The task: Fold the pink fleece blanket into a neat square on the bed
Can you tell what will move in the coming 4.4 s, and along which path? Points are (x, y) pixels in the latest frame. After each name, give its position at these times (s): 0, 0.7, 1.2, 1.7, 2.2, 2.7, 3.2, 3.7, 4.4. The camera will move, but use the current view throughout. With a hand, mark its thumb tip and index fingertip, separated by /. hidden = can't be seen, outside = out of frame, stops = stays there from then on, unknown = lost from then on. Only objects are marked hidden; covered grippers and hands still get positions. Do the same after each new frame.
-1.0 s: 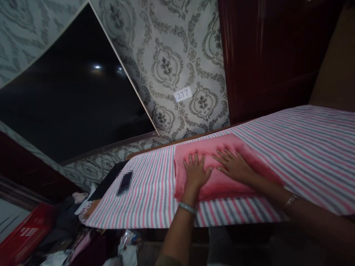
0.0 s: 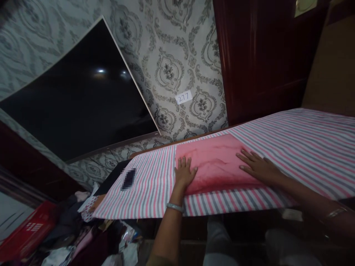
left hand: (195, 168)/(189, 159) (217, 186)/(211, 170) (193, 182)/(189, 172) (188, 183)/(187, 174) (223, 198)/(215, 177) (212, 195)/(208, 176) (188, 193)/(189, 177) (182, 189)/(188, 177) (181, 192)/(184, 177)
right hand: (242, 166)/(237, 155) (224, 177)/(214, 169) (243, 174)/(238, 163) (253, 177)/(246, 165) (230, 189)/(222, 176) (233, 189)/(224, 176) (261, 187)/(253, 170) (264, 178)/(248, 167) (262, 179)/(249, 168)

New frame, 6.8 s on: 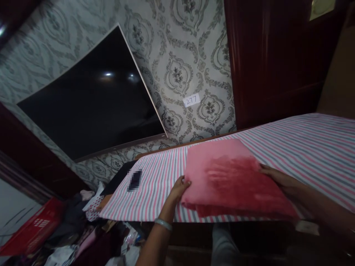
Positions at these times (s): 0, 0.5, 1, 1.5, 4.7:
left hand: (191, 178)/(187, 174) (219, 161)/(212, 153) (220, 166)/(212, 157) (204, 167)/(195, 161) (214, 181)/(206, 169)

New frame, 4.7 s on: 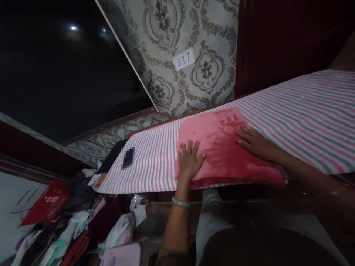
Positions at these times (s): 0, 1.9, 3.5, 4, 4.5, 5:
pink fleece blanket: (220, 148) (200, 188) (221, 144) stops
left hand: (205, 154)/(198, 143) (145, 205)/(141, 206) (188, 144)/(177, 134) (209, 147)/(196, 134) (214, 137)/(204, 126) (216, 140)/(204, 128)
right hand: (235, 140)/(232, 131) (246, 147)/(237, 146) (254, 130)/(254, 118) (216, 142)/(215, 130) (215, 142)/(215, 129) (219, 127)/(218, 119)

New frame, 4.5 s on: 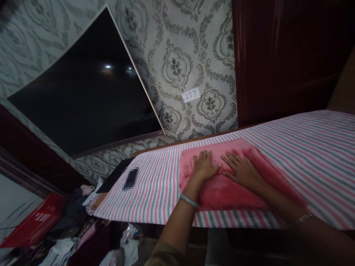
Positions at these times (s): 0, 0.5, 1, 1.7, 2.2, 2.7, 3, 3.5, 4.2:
left hand: (220, 166)/(210, 153) (222, 170)/(210, 155) (217, 167)/(207, 155) (215, 173)/(204, 161) unknown
right hand: (222, 171)/(221, 157) (225, 156)/(224, 147) (231, 156)/(231, 148) (232, 156)/(232, 148) (237, 167)/(234, 156) (245, 177)/(241, 163) (245, 177)/(241, 164) (255, 196)/(244, 175) (295, 201)/(273, 184)

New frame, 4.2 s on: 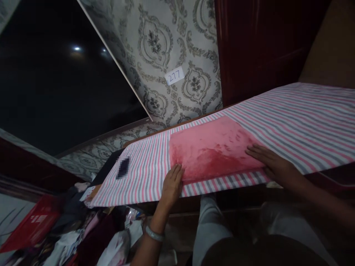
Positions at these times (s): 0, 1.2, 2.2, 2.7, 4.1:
left hand: (177, 179)/(184, 169) (189, 178)/(195, 163) (214, 139)/(211, 128) (223, 138)/(220, 128) (220, 139)/(224, 134)
right hand: (263, 164)/(247, 152) (250, 142)/(247, 136) (233, 130)/(230, 128) unknown

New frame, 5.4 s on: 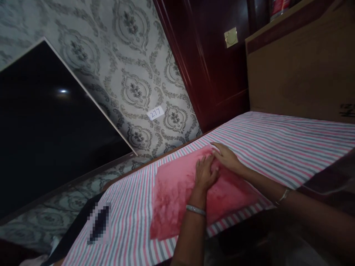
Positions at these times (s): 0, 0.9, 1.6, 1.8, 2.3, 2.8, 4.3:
left hand: (216, 168)/(214, 156) (178, 180)/(173, 173) (189, 207)/(181, 190) unknown
right hand: (213, 151)/(208, 144) (211, 175)/(208, 163) (214, 197)/(208, 182) stops

